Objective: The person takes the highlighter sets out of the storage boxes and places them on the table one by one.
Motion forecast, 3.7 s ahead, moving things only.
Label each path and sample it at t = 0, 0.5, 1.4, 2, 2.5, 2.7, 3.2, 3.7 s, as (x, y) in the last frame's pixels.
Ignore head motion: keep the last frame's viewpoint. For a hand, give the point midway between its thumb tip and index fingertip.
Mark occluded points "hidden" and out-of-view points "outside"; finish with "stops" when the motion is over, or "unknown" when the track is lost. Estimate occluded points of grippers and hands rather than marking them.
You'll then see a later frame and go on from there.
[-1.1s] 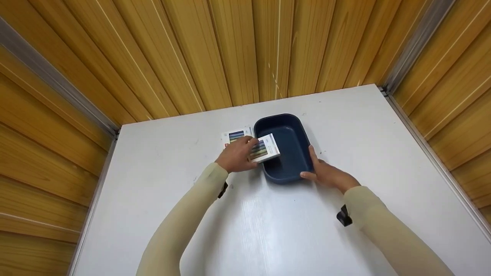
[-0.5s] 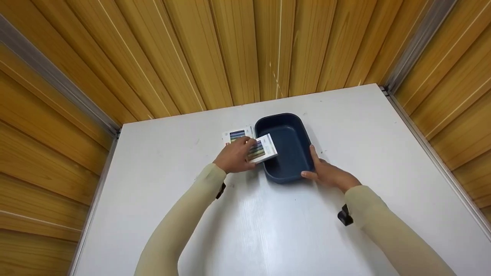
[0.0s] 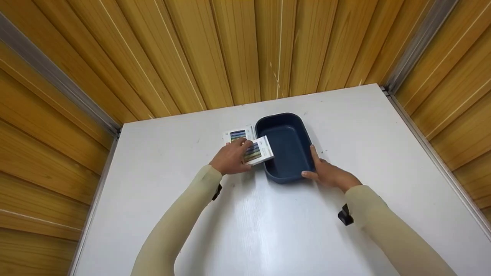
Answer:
white highlighter set box: (255, 152) (251, 154) (243, 158) (244, 166) (246, 170) (248, 172) (249, 173) (250, 175)
left hand: (257, 158) (254, 159) (246, 164) (245, 172) (247, 176) (249, 177) (251, 179) (252, 181)

